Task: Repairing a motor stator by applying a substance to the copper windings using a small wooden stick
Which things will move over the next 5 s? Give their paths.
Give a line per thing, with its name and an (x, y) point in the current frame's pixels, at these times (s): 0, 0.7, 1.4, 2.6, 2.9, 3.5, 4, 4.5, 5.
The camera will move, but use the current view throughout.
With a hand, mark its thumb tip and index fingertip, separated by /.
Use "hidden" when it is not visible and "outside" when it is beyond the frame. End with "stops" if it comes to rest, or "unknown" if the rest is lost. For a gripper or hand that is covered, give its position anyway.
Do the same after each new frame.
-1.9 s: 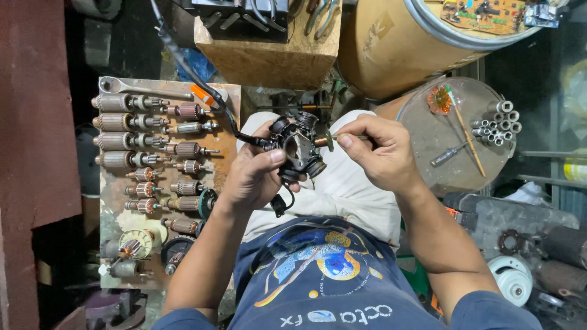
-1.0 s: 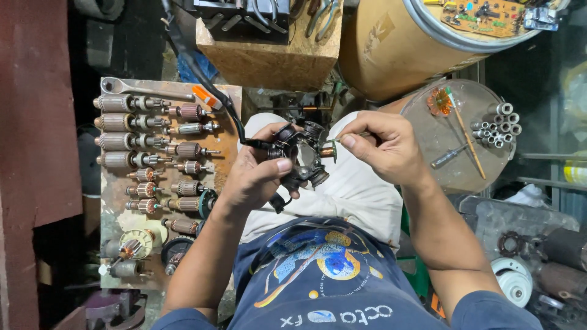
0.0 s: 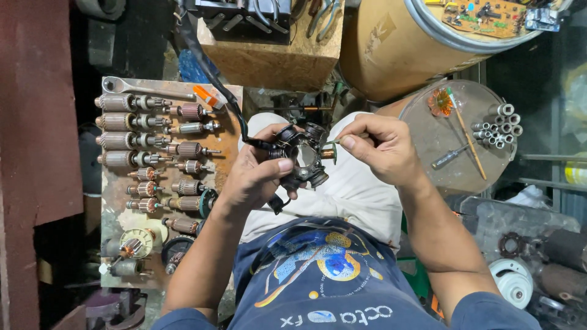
black motor stator with cable: (301, 156) (302, 151) (298, 143) (302, 157) (292, 143) (299, 155) (297, 146) (294, 146) (300, 153)
left hand: (290, 165)/(297, 129) (300, 163)/(297, 128) (291, 151)/(287, 118) (294, 167)/(298, 130) (285, 153)/(284, 119) (289, 163)/(294, 129) (292, 158)/(287, 125) (283, 157)/(286, 123) (295, 165)/(292, 129)

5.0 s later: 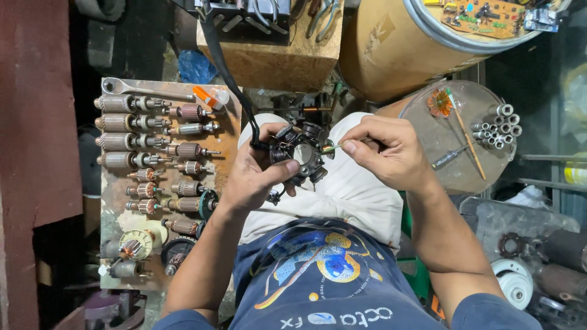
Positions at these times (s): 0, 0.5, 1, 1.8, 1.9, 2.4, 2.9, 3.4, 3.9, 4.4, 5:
black motor stator with cable: (300, 153) (298, 157) (292, 144) (293, 147) (291, 144) (300, 156) (292, 151) (298, 149) (292, 144) (297, 154) (299, 152)
left hand: (295, 165)/(292, 129) (288, 166)/(295, 132) (283, 154)/(284, 121) (278, 157)/(285, 124) (281, 155)/(284, 121) (296, 167)/(296, 130) (276, 159)/(285, 128) (295, 161)/(291, 126) (286, 153)/(282, 121) (291, 161)/(292, 126) (295, 163)/(290, 127)

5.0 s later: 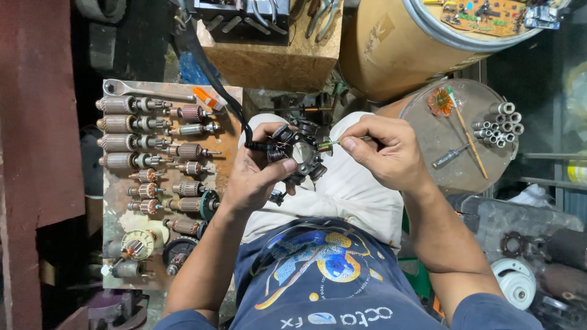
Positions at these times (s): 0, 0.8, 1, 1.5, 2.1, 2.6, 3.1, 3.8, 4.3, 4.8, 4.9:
left hand: (294, 164)/(289, 128) (292, 160)/(287, 127) (292, 166)/(294, 132) (285, 155)/(283, 122) (290, 165)/(294, 129) (288, 157)/(284, 123) (285, 165)/(289, 131) (295, 166)/(291, 130) (280, 156)/(282, 123) (292, 171)/(295, 134) (285, 167)/(289, 130)

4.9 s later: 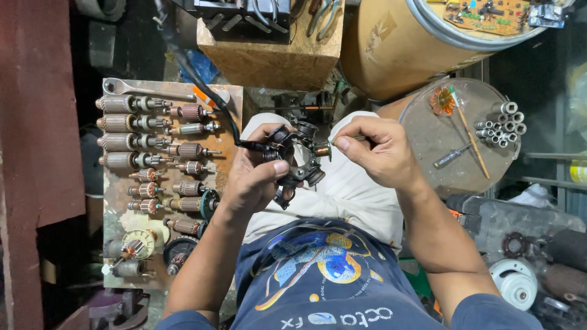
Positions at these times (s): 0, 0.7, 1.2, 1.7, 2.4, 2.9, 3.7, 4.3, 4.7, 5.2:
left hand: (285, 166)/(290, 129) (295, 167)/(290, 131) (282, 160)/(286, 125) (290, 158)/(286, 125) (279, 160)/(284, 128) (293, 161)/(289, 126) (277, 155)/(281, 125) (282, 166)/(291, 133) (277, 151)/(279, 122) (289, 170)/(293, 135)

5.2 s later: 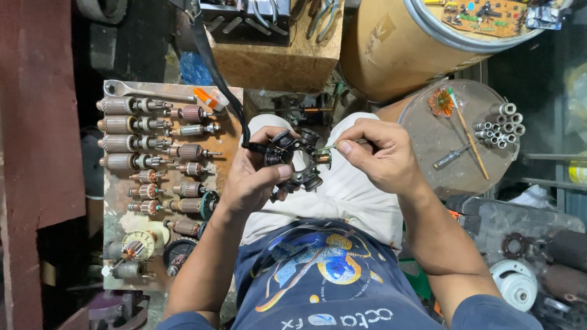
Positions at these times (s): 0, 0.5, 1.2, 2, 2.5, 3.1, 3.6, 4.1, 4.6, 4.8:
black motor stator with cable: (295, 159) (288, 146) (288, 148) (293, 155) (291, 150) (293, 149) (295, 149) (300, 154) (300, 157) (293, 150)
thin green stick: (335, 147) (329, 150) (330, 154) (333, 143) (332, 151) (335, 154) (336, 148) (339, 140) (340, 141) (335, 161)
left hand: (289, 170)/(292, 136) (276, 155)/(279, 124) (279, 152)/(280, 126) (286, 160)/(289, 131) (281, 158)/(285, 128) (286, 157)/(286, 127) (289, 158)/(289, 129) (293, 161)/(293, 129) (293, 165)/(294, 134) (284, 156)/(283, 129)
right hand: (340, 145)/(338, 152) (337, 153)/(334, 160) (336, 155)/(336, 165) (339, 142)/(337, 150) (338, 153)/(337, 160) (345, 153)/(343, 161) (346, 146)/(343, 154) (348, 143)/(345, 151) (350, 144)/(345, 150) (346, 162)/(344, 168)

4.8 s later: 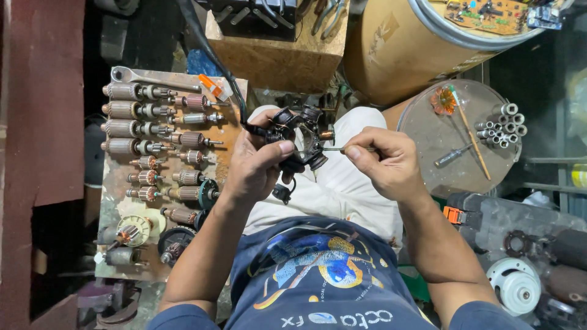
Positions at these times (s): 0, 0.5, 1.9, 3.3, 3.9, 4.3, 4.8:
black motor stator with cable: (297, 138) (301, 143) (302, 145) (306, 151) (302, 147) stops
thin green stick: (338, 149) (341, 154) (343, 147) (343, 137) (341, 149) (343, 145) (341, 156)
left hand: (288, 142)/(288, 117) (294, 149)/(296, 122) (297, 152)/(297, 121) (300, 159)/(300, 128) (295, 153)/(295, 126) stops
right hand: (348, 150)/(346, 156) (350, 155)/(347, 162) (356, 149)/(352, 156) (353, 138)/(350, 146) (349, 150)/(347, 157) (350, 146)/(348, 153) (350, 158)/(349, 166)

